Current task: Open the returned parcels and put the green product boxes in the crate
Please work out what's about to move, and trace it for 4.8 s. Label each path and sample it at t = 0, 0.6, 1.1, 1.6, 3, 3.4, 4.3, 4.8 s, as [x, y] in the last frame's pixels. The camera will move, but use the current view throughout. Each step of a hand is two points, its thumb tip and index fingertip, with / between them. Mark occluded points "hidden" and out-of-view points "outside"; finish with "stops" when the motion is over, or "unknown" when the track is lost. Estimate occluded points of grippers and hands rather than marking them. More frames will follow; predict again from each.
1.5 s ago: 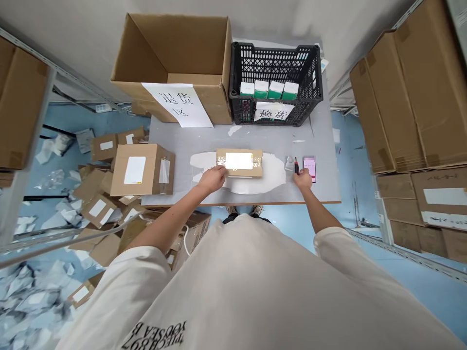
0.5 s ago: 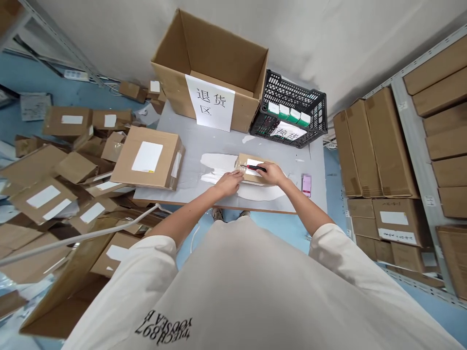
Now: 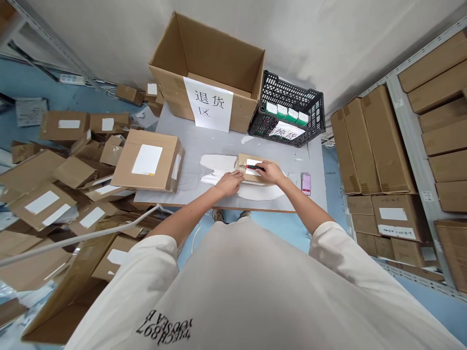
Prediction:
red and black utility knife: [255, 167] [258, 167] [267, 168] [286, 173] [283, 170] [286, 173] [287, 178] [290, 178]
left hand: [236, 186]/[244, 183] [236, 185]/[244, 181] [236, 185]/[244, 179] [238, 184]/[244, 179] [257, 182]/[261, 172] stops
right hand: [256, 170]/[254, 166] [260, 169]/[257, 168] [271, 171]/[268, 171] [290, 176]/[287, 175] [286, 173]/[284, 174] [286, 176]/[287, 178] [287, 182]/[288, 183] [288, 181]/[289, 184]

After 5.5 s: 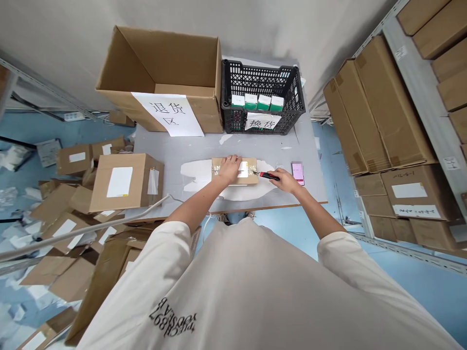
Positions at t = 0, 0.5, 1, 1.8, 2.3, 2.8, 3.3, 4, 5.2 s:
small taped cardboard parcel: [235, 170] [235, 170] [235, 170] [236, 172] [234, 172] [234, 169] [226, 172] stops
red and black utility knife: [268, 176] [266, 173] [270, 172] [255, 157] [250, 170] [261, 163] [255, 175] [259, 173] [259, 178]
left hand: [238, 171]/[241, 160] [238, 172]/[242, 158] [238, 171]/[241, 160] [238, 185]/[239, 169] [222, 176]/[224, 171] [249, 178]/[239, 160] [236, 187]/[242, 170] [238, 188]/[242, 176] [234, 171]/[237, 161]
right hand: [271, 180]/[265, 173] [268, 178]/[264, 170] [272, 177]/[268, 169] [254, 163]/[253, 158] [250, 175]/[250, 170] [259, 169]/[262, 167] [250, 173]/[254, 176] [260, 177]/[261, 178] [261, 181]/[258, 176]

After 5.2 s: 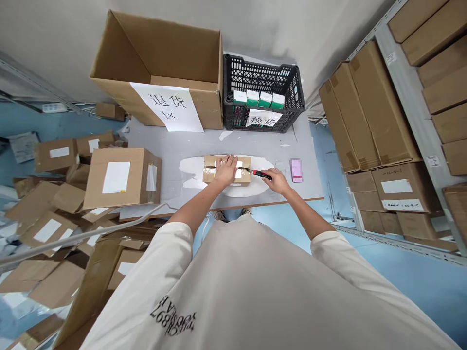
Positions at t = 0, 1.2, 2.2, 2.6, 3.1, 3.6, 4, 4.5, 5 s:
small taped cardboard parcel: [228, 169] [230, 170] [241, 168] [243, 174] [242, 162] [238, 161] stops
red and black utility knife: [260, 174] [255, 169] [264, 172] [269, 164] [267, 156] [243, 159] [237, 158] stops
left hand: [236, 167]/[238, 157] [216, 182]/[210, 163] [224, 186]/[223, 178] [225, 175]/[220, 171] [225, 178]/[229, 167] [223, 182]/[230, 168] stops
right hand: [263, 178]/[259, 172] [254, 174]/[255, 170] [261, 177]/[264, 176] [266, 167]/[268, 167] [264, 154]/[264, 154] [242, 160]/[241, 160] [239, 159]/[237, 160] stops

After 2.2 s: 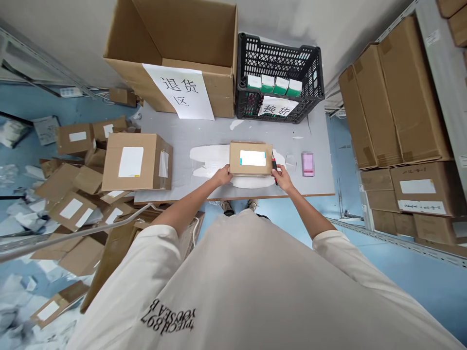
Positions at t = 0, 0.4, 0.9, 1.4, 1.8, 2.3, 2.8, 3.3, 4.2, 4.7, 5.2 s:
small taped cardboard parcel: [251, 158] [253, 164] [253, 152] stops
red and black utility knife: [274, 163] [280, 155] [279, 147] [254, 149] [248, 147] [247, 147] [247, 147] [246, 147] [245, 147] [246, 148] [258, 149]
left hand: [233, 176]/[232, 167] [234, 164]/[229, 160] [234, 168]/[238, 157] [233, 171]/[240, 158] [232, 171]/[239, 159] stops
right hand: [271, 168]/[274, 168] [277, 159]/[279, 159] [276, 145]/[276, 144] [253, 150]/[251, 150] [250, 149]/[248, 150] [249, 148]/[247, 149] [249, 148]/[248, 149] [248, 148]/[247, 149] [246, 148]/[246, 150] [248, 149]/[249, 150] [260, 150]/[261, 151]

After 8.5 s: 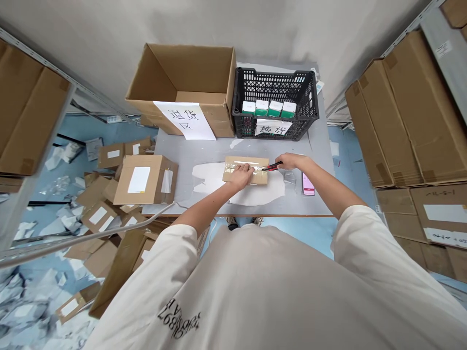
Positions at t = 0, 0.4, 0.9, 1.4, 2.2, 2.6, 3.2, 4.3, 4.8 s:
red and black utility knife: [274, 166] [280, 168] [281, 171] [279, 169] [280, 171] [278, 176] [279, 178] [276, 176] [284, 170]
left hand: [247, 183]/[254, 172] [246, 183]/[253, 172] [257, 183]/[259, 169] [259, 181]/[264, 169] [259, 182]/[264, 170] [260, 181]/[264, 170] [254, 168]/[259, 159] stops
right hand: [277, 169]/[278, 168] [280, 174]/[284, 175] [283, 176]/[285, 178] [282, 172]/[281, 171] [279, 176]/[284, 178] [274, 180]/[281, 182] [280, 180]/[279, 179] [277, 180]/[277, 175] [287, 174]/[287, 169]

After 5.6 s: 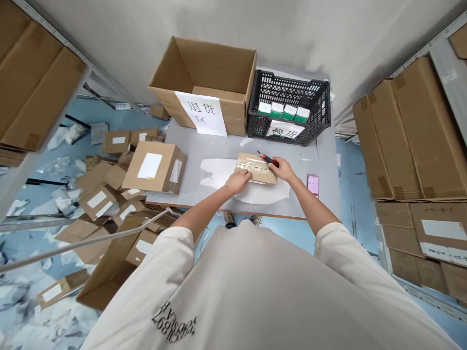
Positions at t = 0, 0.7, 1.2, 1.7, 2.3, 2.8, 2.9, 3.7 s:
small taped cardboard parcel: [256, 168] [249, 175] [250, 173] [243, 172] stops
red and black utility knife: [269, 159] [266, 176] [274, 166] [271, 180] [275, 174] [277, 177] [277, 178] [275, 186]
left hand: [246, 179]/[250, 178] [247, 172]/[247, 167] [257, 189]/[263, 170] [251, 186]/[257, 175] stops
right hand: [268, 164]/[268, 162] [263, 179]/[265, 179] [271, 168]/[273, 170] [270, 178]/[271, 184] [275, 176]/[276, 176] [276, 180]/[278, 181] [273, 183]/[277, 185] [270, 188]/[273, 190]

